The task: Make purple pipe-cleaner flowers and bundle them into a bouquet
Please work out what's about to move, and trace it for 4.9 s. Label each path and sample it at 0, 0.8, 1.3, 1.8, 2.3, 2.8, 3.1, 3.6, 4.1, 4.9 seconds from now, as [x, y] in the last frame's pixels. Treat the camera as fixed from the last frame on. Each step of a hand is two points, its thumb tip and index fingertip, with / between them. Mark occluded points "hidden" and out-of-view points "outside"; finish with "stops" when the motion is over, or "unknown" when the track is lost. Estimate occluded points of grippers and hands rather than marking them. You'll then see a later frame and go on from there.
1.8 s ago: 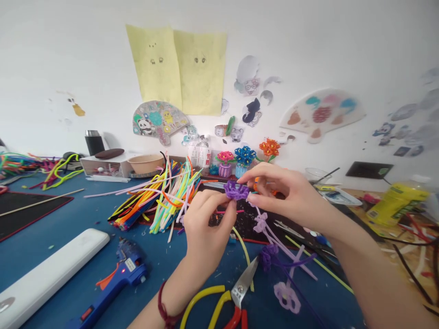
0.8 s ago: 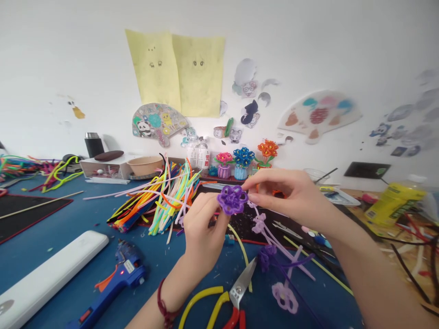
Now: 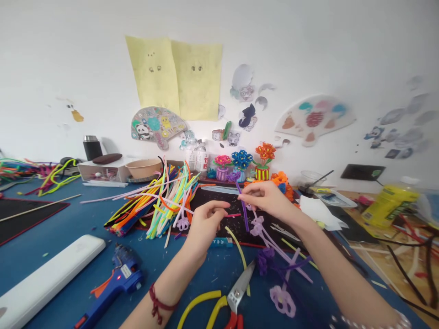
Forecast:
dark purple pipe-cleaner flower: [235, 178] [267, 184] [276, 178] [255, 201] [240, 197] [240, 197] [240, 197] [240, 197] hidden hidden
light purple pipe-cleaner flower: [257, 226] [257, 226] [257, 226] [257, 226] [259, 225] [253, 202] [247, 208] [242, 217] [241, 224] [241, 224]
light purple pipe-cleaner flower: [283, 300] [283, 300] [283, 300] [283, 300] [283, 300] [283, 300] [283, 300] [283, 300] [283, 300] [295, 266]
dark purple pipe-cleaner flower: [265, 260] [265, 260] [265, 260] [265, 260] [265, 260] [265, 260] [265, 260] [265, 260] [265, 260] [277, 253]
small blue patterned lighter: [221, 242] [221, 242] [221, 242] [221, 242] [221, 242] [221, 242] [221, 242] [221, 242] [221, 242] [219, 226]
left hand: [227, 211]/[231, 207] [230, 218]/[234, 216] [232, 221]/[237, 218] [238, 231]/[244, 231] [241, 239]/[248, 246] [239, 235]/[246, 242] [236, 234]/[245, 241] [230, 228]/[240, 233] [211, 214]/[217, 215] [215, 228]/[214, 228]
right hand: [239, 200]/[241, 202] [265, 187]/[260, 182] [273, 185]/[272, 183] [266, 206]/[271, 211] [263, 235]/[270, 229] [262, 217]/[264, 214] [256, 225]/[257, 208] [258, 218]/[261, 216] [273, 198]/[270, 206] [298, 265]/[297, 272]

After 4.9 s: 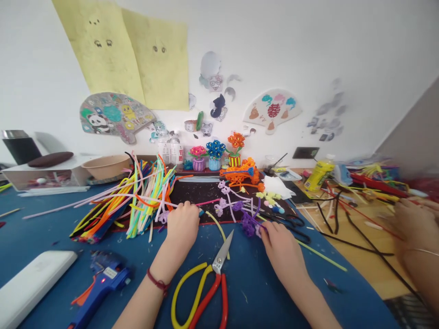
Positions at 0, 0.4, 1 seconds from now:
short pale yellow-green pipe cleaner: [221, 229] [221, 229] [207, 221]
small blue patterned lighter: [200, 214] [189, 223] [189, 223]
right hand: [263, 230]/[262, 235] [243, 225]/[238, 220] [217, 220]/[214, 221]

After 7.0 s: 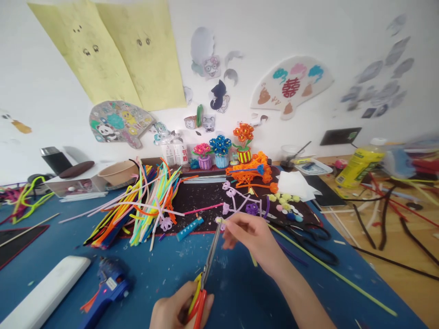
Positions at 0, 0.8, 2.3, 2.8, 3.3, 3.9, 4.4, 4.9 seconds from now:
scissors with red and yellow handles: hidden hidden hidden hidden hidden [194, 267] [175, 278] [189, 281]
short pale yellow-green pipe cleaner: [237, 238] [238, 241] [239, 239] [238, 239] [246, 240] [258, 236] [256, 251] [224, 246]
right hand: [226, 222]/[225, 236] [226, 222]/[226, 237] [228, 223]/[223, 235] [228, 225]/[223, 235] [232, 219]/[229, 228] [243, 213]/[241, 220] [233, 225]/[228, 230] [209, 227]/[207, 232]

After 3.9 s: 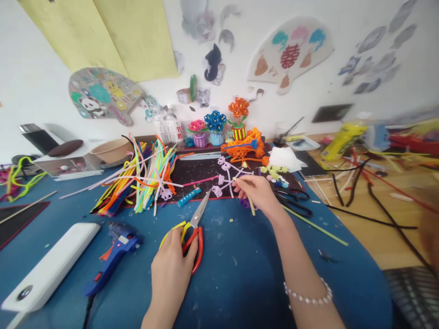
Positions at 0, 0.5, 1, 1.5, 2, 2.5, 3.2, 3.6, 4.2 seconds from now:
scissors with red and yellow handles: [193, 225] [177, 231] [189, 233] [193, 229] [194, 229] [193, 229] [193, 229] [193, 229] [190, 225]
short pale yellow-green pipe cleaner: [248, 197] [245, 203] [218, 202] [220, 198] [219, 195] stops
left hand: [193, 236]/[187, 233] [191, 252]/[185, 235] [197, 244]/[193, 244] [200, 241]/[198, 244] [199, 241]/[197, 246] [200, 240]/[193, 253] [197, 242]/[192, 248] [197, 240]/[185, 255] [194, 238]/[182, 253]
right hand: [235, 180]/[233, 186] [226, 184]/[222, 190] [206, 188]/[203, 194] [207, 186]/[209, 197] [211, 185]/[217, 203] [210, 185]/[217, 205] [211, 187]/[210, 200] [212, 186]/[211, 202] [211, 185]/[210, 198]

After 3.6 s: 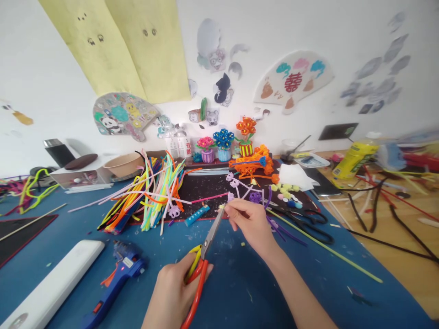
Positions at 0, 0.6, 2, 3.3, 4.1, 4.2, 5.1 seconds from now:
scissors with red and yellow handles: [204, 251] [203, 247] [208, 243] [209, 244] [198, 242] [200, 240] [195, 235]
short pale yellow-green pipe cleaner: [234, 216] [235, 212] [238, 208] [234, 206] [236, 218] [235, 220] [241, 236]
left hand: [209, 266]/[195, 284] [205, 263]/[193, 282] [210, 262]/[205, 256] [214, 253]/[201, 279] [198, 258]/[194, 271] [195, 258]/[194, 260] [201, 247]/[202, 241]
right hand: [226, 205]/[225, 223] [225, 204]/[223, 218] [229, 202]/[224, 212] [224, 201]/[227, 220] [226, 219]/[225, 231] [225, 217]/[224, 229] [313, 238]/[311, 235]

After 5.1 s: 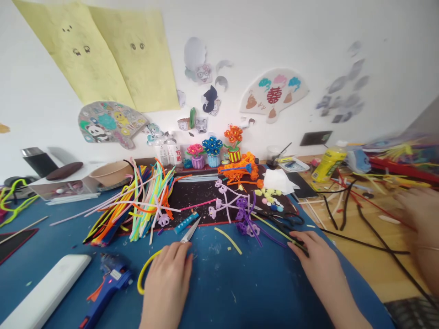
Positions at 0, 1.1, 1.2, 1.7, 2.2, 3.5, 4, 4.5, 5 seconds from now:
scissors with red and yellow handles: [180, 247] [176, 259] stops
light purple pipe-cleaner flower: [254, 230] [253, 232] [251, 232] [263, 234] stops
dark purple pipe-cleaner flower: [244, 221] [244, 221] [244, 221] [245, 217] [255, 222] [258, 215] [254, 216] [253, 212] [248, 214]
left hand: [189, 255]/[191, 248] [195, 218]/[198, 223] [185, 210]/[189, 213] [181, 215]/[184, 215] [194, 219]/[196, 219] [255, 228]/[253, 223] [256, 224]/[252, 225] [233, 224]/[238, 227] [239, 215]/[242, 223]
right hand: [291, 240]/[291, 237] [261, 245]/[256, 243] [258, 239]/[252, 236] [244, 221]/[236, 217] [255, 210]/[249, 211] [260, 217]/[252, 220] [259, 213]/[249, 215] [255, 210]/[248, 211] [252, 209]/[243, 209]

